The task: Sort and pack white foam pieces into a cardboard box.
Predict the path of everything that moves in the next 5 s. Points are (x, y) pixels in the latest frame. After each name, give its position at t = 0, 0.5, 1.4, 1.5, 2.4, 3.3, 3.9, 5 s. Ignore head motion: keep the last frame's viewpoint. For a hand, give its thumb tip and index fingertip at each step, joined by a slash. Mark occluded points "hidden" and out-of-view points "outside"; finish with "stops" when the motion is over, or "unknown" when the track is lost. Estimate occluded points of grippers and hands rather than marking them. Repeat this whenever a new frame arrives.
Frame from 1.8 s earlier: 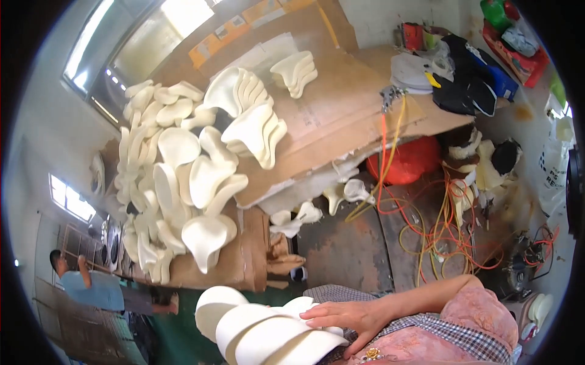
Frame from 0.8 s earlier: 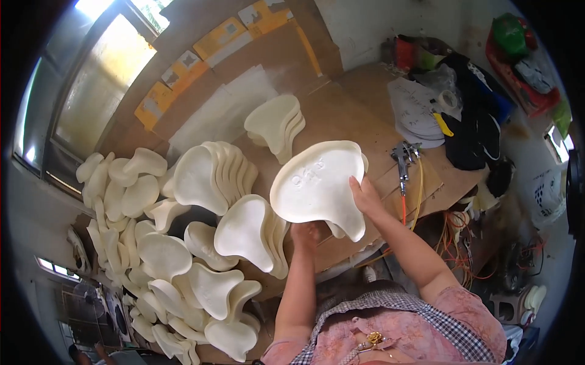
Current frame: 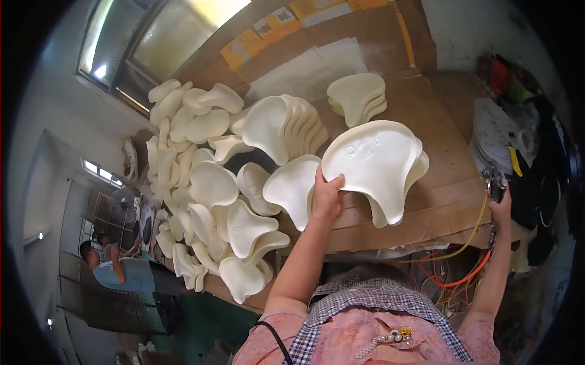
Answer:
metal spray gun: (495, 184) (451, 302) (465, 310) (466, 316) (462, 310) (486, 274) (449, 259) (305, 254)
white foam saddle pair: (375, 164) (374, 162) (371, 165) (372, 165) (336, 125) (351, 137) (346, 164) (167, 258)
left hand: (342, 177)/(331, 162) (344, 171)/(335, 156) (346, 171)/(339, 156) (343, 168)/(339, 157) (323, 151)/(336, 143) (328, 151)/(341, 143) (309, 167)/(313, 165) (186, 277)/(193, 281)
right hand: (487, 198)/(496, 174) (436, 322)/(454, 282) (444, 331)/(468, 290) (447, 337)/(471, 295) (444, 330)/(467, 283) (468, 292)/(484, 251) (444, 278)/(449, 259) (311, 264)/(306, 245)

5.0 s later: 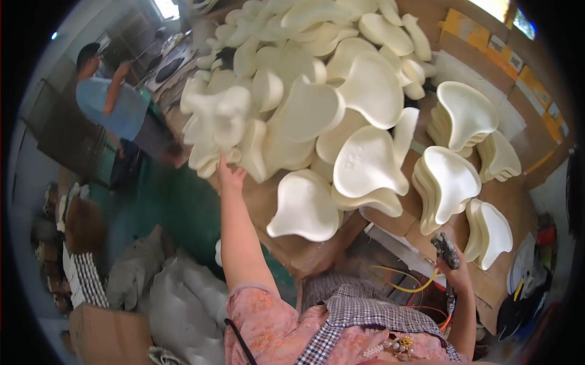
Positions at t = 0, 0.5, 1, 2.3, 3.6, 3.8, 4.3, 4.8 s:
metal spray gun: (446, 253) (366, 252) (289, 252) (219, 242) (173, 269) (183, 266) (218, 252) (227, 232)
large cardboard box: (110, 336) (110, 336) (116, 348) (113, 354) (108, 355) (108, 329) (135, 232) (160, 200)
white foam saddle pair: (222, 114) (208, 128) stops
left hand: (222, 154)/(219, 162) (168, 327)/(169, 326) outside outside outside outside (106, 240)/(104, 248) (146, 214)/(142, 216)
right hand: (438, 262)/(442, 243) (369, 264)/(365, 248) (288, 259)/(281, 248) (224, 250)/(217, 241) (176, 279)/(172, 269) (184, 274)/(185, 267) (217, 260)/(220, 257) (224, 240)/(226, 235)

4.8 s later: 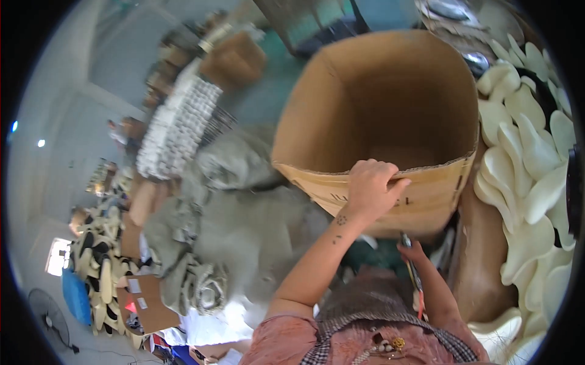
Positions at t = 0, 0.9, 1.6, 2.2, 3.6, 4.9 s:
metal spray gun: (407, 243) (423, 257) (416, 257) (416, 270) (464, 336) outside
large cardboard box: (379, 137) (439, 204) stops
white foam saddle piece: hidden (360, 233) (366, 234) (351, 248) (503, 307) (481, 286)
left hand: (403, 180)/(394, 175) (357, 233)/(348, 234) (359, 233)/(353, 238) (357, 259)/(345, 259) (418, 319)/(422, 333) (469, 296)/(483, 276)
right hand: (397, 247)/(401, 241) (418, 264)/(425, 254) (411, 263)/(417, 251) (412, 277)/(418, 263) (454, 339)/(469, 325) outside

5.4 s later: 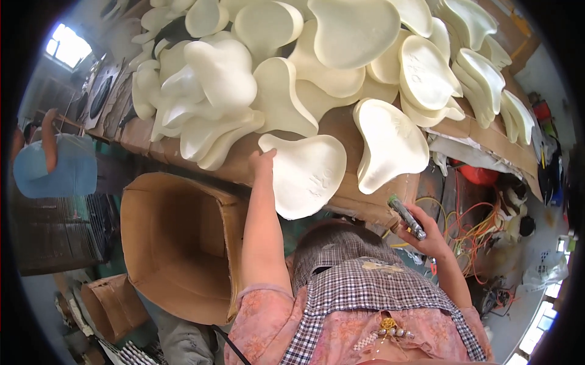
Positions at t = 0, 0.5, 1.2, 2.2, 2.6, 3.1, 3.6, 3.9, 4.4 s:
metal spray gun: (408, 218) (410, 222) (476, 244) (511, 175) (504, 165) (508, 143) (559, 150) (564, 141) (562, 161)
large cardboard box: (187, 246) (187, 246) (207, 250) (535, 180) stops
white foam saddle piece: (306, 173) (312, 182) (448, 217) stops
small stack of white foam saddles: (389, 144) (389, 144) (389, 144) (386, 140) (382, 153) (285, 287) hidden hidden hidden
nested white foam saddles: (481, 82) (481, 82) (481, 82) (481, 82) (481, 82) (481, 82) (481, 82) (481, 76) (474, 47)
left hand: (276, 153)/(269, 155) (290, 161)/(286, 153) (245, 247)/(243, 243) (364, 188)/(336, 172) (367, 193)/(354, 188) (296, 299)/(293, 295) (445, 50)/(432, 51) (447, 61)/(438, 63) (423, 45)/(415, 42)
right hand: (400, 237)/(403, 205) (402, 242)/(406, 209) (469, 255)/(478, 233) (512, 190)/(510, 167) (505, 179)/(501, 157) (511, 158)/(505, 134) (559, 162)/(556, 141) (562, 151)/(560, 133) (562, 172)/(559, 150)

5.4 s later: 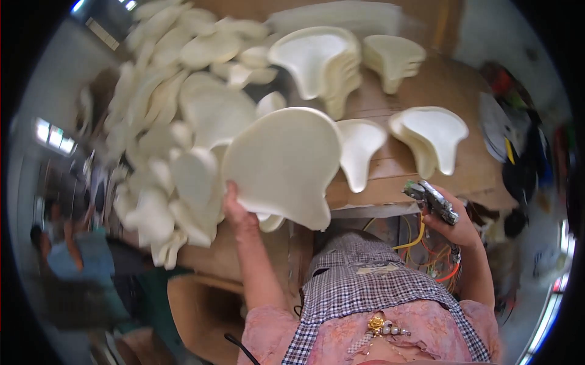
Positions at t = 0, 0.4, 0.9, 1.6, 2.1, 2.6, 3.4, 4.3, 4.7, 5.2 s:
metal spray gun: (431, 201) (401, 199) (409, 204) (382, 218) (457, 230) (460, 240) (532, 203) (527, 214) (527, 205) (500, 187)
stack of white foam saddles: (430, 136) (430, 136) (430, 136) (430, 136) (430, 136) (430, 136) (430, 136) (430, 136) (430, 136) (416, 119)
nested white foam saddles: (283, 166) (197, 327) (199, 329) (180, 346) hidden hidden hidden hidden hidden hidden
white foam saddle piece: (360, 148) (360, 148) (360, 148) (360, 148) (360, 148) (349, 147) (403, 77) (397, 57) (383, 74) (423, 92)
left hand: (230, 181)/(238, 172) (209, 331)/(211, 325) (224, 337)/(222, 328) (200, 334)/(194, 326) (278, 178)/(280, 171) (326, 151)/(328, 150) (369, 91)/(377, 93) (350, 71)/(354, 69) (347, 93)/(352, 93) (388, 100)/(386, 98)
right hand: (427, 221)/(427, 188) (402, 218)/(391, 188) (406, 218)/(401, 194) (387, 235)/(372, 210) (448, 249)/(448, 215) (451, 262)/(457, 225) (526, 219)/(530, 189) (523, 230)/(524, 200) (523, 221)/(523, 194) (501, 201)/(496, 178)

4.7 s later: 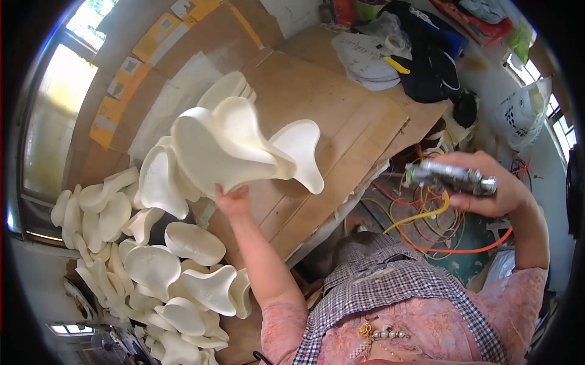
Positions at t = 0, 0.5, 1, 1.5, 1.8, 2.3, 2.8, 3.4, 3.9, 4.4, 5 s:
metal spray gun: (451, 177) (406, 166) (302, 206) (231, 165) (148, 192) (144, 192) (149, 214) (150, 158) (211, 82) (186, 129) (211, 140)
stack of white foam saddles: (298, 153) (282, 160) outside hidden hidden hidden hidden hidden hidden hidden hidden
white foam saddle piece: (219, 157) (268, 131) outside hidden hidden hidden hidden hidden hidden hidden hidden
white foam saddle piece: (160, 181) (160, 181) (160, 181) (160, 181) (164, 183) (166, 178) (122, 185) (140, 174) (153, 155) (126, 179) (121, 192)
left hand: (218, 184)/(226, 175) (252, 160)/(252, 156) outside (147, 282)/(146, 279) (144, 195)/(154, 191) (159, 194)/(158, 189) (137, 201)/(141, 195) (149, 189)/(157, 179) (149, 179)/(159, 180) (128, 205)/(133, 197) (131, 214)/(135, 205)
right hand: (454, 204)/(435, 168) (415, 187)/(396, 157) (317, 214)/(293, 209) (241, 195)/(223, 151) (153, 232)/(152, 166) (146, 228)/(152, 172) (157, 240)/(146, 195) (149, 196)/(156, 131) (206, 118)/(215, 86) (185, 156)/(177, 130) (216, 172)/(202, 135)

